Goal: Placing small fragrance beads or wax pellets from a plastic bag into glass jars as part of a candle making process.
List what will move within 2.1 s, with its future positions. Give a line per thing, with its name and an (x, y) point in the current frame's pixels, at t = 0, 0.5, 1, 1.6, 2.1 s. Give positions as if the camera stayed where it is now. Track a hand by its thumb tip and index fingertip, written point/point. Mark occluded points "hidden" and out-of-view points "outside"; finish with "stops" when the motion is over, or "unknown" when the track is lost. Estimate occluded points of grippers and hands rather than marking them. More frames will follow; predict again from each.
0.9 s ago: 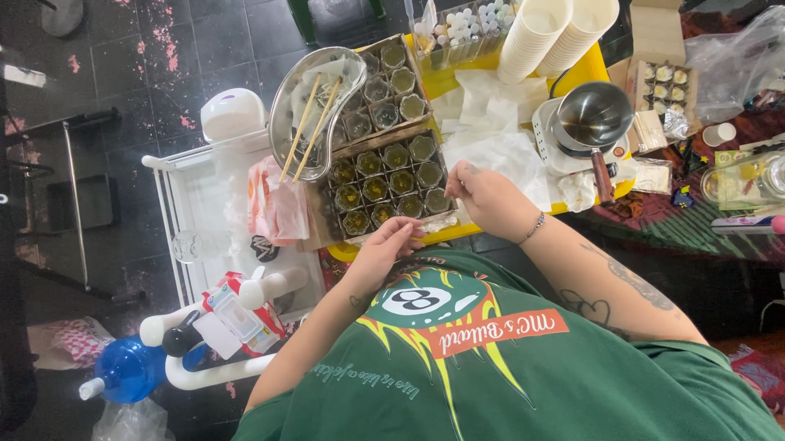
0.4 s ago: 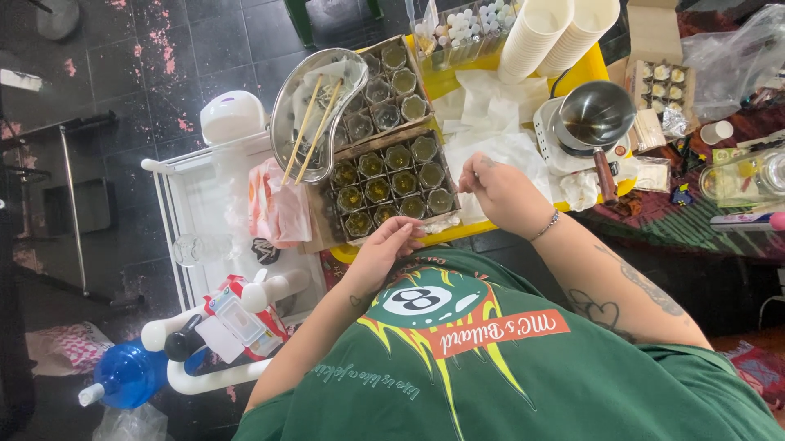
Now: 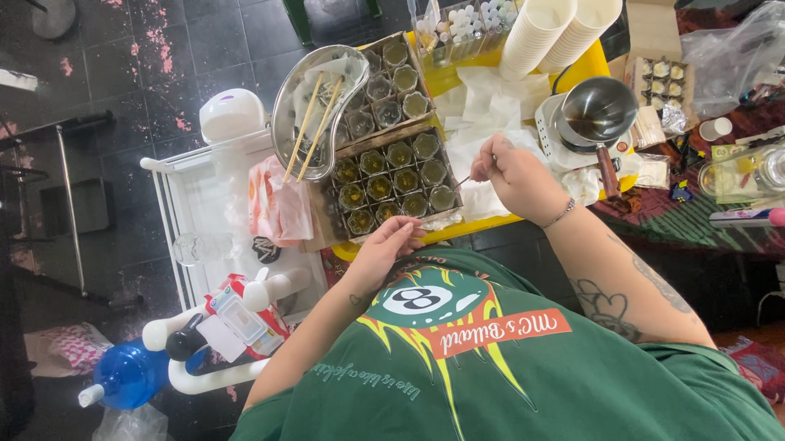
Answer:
thin metal stick tool: (476, 172) (474, 171) (448, 189) (456, 190) (471, 178)
right hand: (488, 165)/(488, 164) (484, 159)/(482, 161) (450, 194)/(441, 185) (458, 195)/(454, 197) (476, 176)/(469, 181)

